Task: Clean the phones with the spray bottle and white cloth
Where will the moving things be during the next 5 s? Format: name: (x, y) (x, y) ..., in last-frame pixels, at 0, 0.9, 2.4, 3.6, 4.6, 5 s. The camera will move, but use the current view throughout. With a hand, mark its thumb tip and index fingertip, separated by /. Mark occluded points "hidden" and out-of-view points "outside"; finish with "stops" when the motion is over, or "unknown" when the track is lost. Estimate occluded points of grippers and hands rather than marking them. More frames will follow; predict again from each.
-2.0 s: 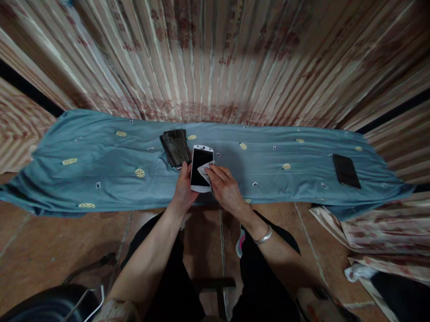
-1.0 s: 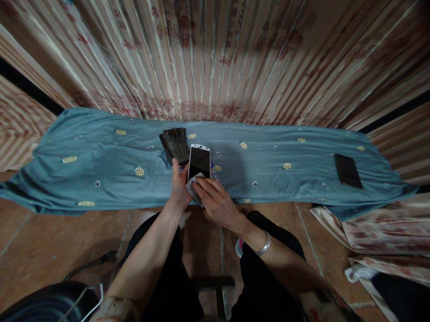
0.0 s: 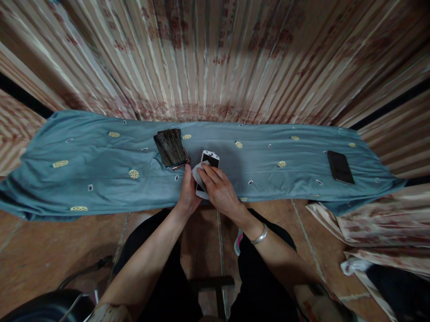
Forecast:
white smartphone: (207, 174) (212, 179) (205, 172) (195, 167) (191, 163) (191, 163)
white cloth: (199, 174) (209, 163) (213, 163) (203, 174) (199, 189) (196, 186)
left hand: (188, 164)/(208, 163) (198, 167)/(215, 162) (187, 161)/(206, 156) (175, 159)/(196, 151) (168, 154)/(191, 151) (166, 156)/(191, 152)
right hand: (205, 182)/(195, 170) (218, 173)/(209, 157) (219, 172)/(214, 158) (211, 185)/(201, 170) (209, 197)/(197, 184) (204, 201)/(193, 187)

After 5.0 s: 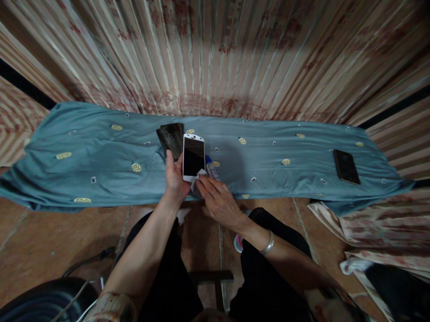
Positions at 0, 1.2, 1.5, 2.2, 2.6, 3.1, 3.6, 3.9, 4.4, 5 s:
white smartphone: (193, 157) (203, 162) (207, 164) (213, 171) (215, 173) (215, 174) (214, 172) (212, 172) (210, 170) (208, 167)
white cloth: (198, 182) (196, 174) (200, 170) (207, 163) (212, 158) (216, 156) (218, 157) (218, 156) (217, 157) (214, 160)
left hand: (169, 150)/(194, 146) (184, 154)/(205, 151) (189, 154)/(206, 160) (198, 161)/(213, 155) (201, 162)/(217, 156) (201, 161)/(218, 156) (198, 159)/(216, 155) (195, 157)/(214, 153) (192, 159)/(212, 152) (187, 155)/(209, 149)
right hand: (207, 197)/(196, 182) (204, 193)/(191, 179) (206, 187)/(194, 173) (213, 177)/(204, 163) (216, 173)/(208, 157) (223, 171)/(214, 152) (225, 169)/(217, 153) (226, 169)/(217, 153) (225, 169)/(217, 153) (221, 173)/(212, 157)

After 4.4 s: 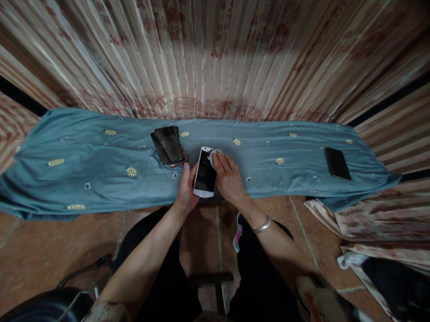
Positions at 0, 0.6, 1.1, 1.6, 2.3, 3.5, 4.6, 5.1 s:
white smartphone: (206, 172) (203, 169) (197, 165) (194, 164) (192, 161) (200, 166) (201, 166) (203, 168)
white cloth: (212, 159) (209, 162) (203, 167) (200, 171) (197, 176) (199, 170) (194, 175) (196, 173)
left hand: (187, 161)/(206, 154) (182, 158)/(204, 151) (175, 157)/(197, 149) (171, 155)/(193, 146) (167, 152)/(191, 145) (180, 159)/(200, 152) (180, 155)/(202, 156) (183, 158)/(204, 158)
right hand: (220, 171)/(212, 155) (216, 174)/(207, 159) (210, 181)/(200, 167) (208, 187)/(196, 173) (204, 194)/(191, 180) (206, 185)/(194, 172) (201, 193)/(188, 180) (204, 188)/(191, 176)

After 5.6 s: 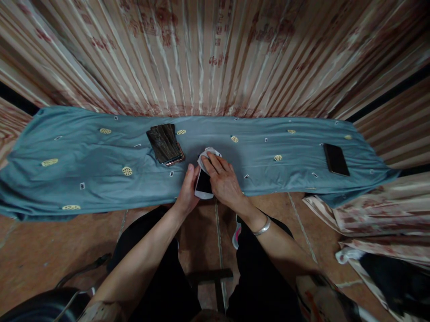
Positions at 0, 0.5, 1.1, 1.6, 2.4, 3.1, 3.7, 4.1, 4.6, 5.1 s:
white smartphone: (206, 174) (207, 176) (203, 170) (198, 166) (189, 160) (187, 159) (186, 161) (189, 164) (193, 178) (193, 180)
white cloth: (206, 157) (208, 156) (212, 157) (207, 159) (197, 173) (195, 181) (182, 184) (182, 174) (191, 157) (194, 157)
left hand: (193, 161)/(209, 155) (193, 161)/(211, 157) (185, 157)/(205, 152) (177, 156)/(200, 150) (164, 153)/(189, 146) (160, 152)/(187, 145) (160, 155)/(183, 147) (164, 160)/(184, 156) (178, 165)/(197, 161) (177, 166)/(197, 162)
right hand: (213, 173)/(201, 158) (217, 169)/(206, 150) (220, 167)/(212, 148) (216, 171)/(208, 154) (206, 185)/(196, 172) (204, 197)/(191, 184) (192, 199)/(176, 185) (191, 187)/(178, 172) (199, 168)/(188, 151) (200, 165)/(193, 147)

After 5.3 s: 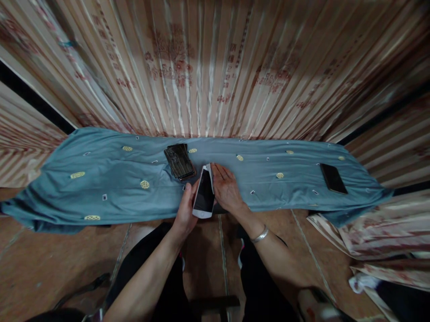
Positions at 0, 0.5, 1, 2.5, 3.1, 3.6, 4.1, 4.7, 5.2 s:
white smartphone: (205, 191) (207, 190) (207, 185) (189, 177) (191, 178) (198, 181) (204, 184) (210, 193) (212, 194)
white cloth: (211, 174) (217, 180) (216, 179) (196, 200) (189, 204) (190, 201) (196, 193) (207, 182) (213, 178)
left hand: (192, 180)/(208, 176) (199, 182)/(205, 176) (198, 178)/(203, 172) (176, 173)/(185, 170) (173, 171)/(189, 169) (174, 178)/(197, 169) (184, 175)/(204, 173) (197, 178)/(214, 178) (199, 180)/(216, 179)
right hand: (214, 179)/(209, 165) (222, 177)/(218, 165) (220, 181)/(216, 169) (202, 201)/(195, 194) (194, 205)/(187, 200) (192, 202)/(185, 198) (199, 194)/(192, 186) (211, 182)/(206, 174) (218, 177)/(213, 169)

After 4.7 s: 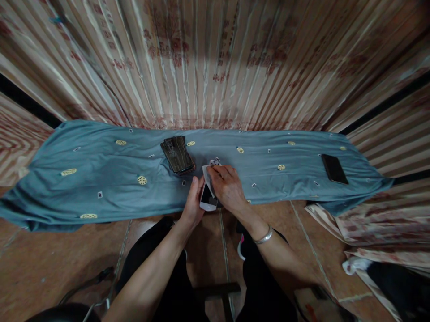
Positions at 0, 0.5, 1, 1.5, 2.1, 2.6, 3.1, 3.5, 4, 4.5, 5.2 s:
white smartphone: (211, 187) (213, 189) (211, 187) (209, 184) (202, 180) (202, 179) (200, 178) (200, 177) (209, 180) (215, 183) (221, 189)
white cloth: (208, 176) (213, 172) (216, 171) (218, 172) (210, 182) (207, 194) (204, 201) (200, 203) (203, 196) (211, 182) (218, 173)
left hand: (197, 172)/(215, 172) (199, 174)/(216, 172) (194, 174)/(213, 170) (188, 174)/(207, 168) (181, 170)/(201, 164) (180, 170)/(200, 162) (177, 167)/(196, 160) (175, 168)/(197, 162) (185, 171)/(206, 166) (194, 173)/(217, 168) (205, 173)/(223, 170)
right hand: (211, 176)/(205, 168) (218, 170)/(212, 163) (221, 171)/(214, 163) (223, 171)/(217, 164) (214, 184)/(208, 177) (211, 195)/(204, 188) (207, 203)/(199, 195) (205, 205)/(196, 198) (207, 201)/(198, 194) (214, 187)/(208, 180) (223, 176)/(216, 168)

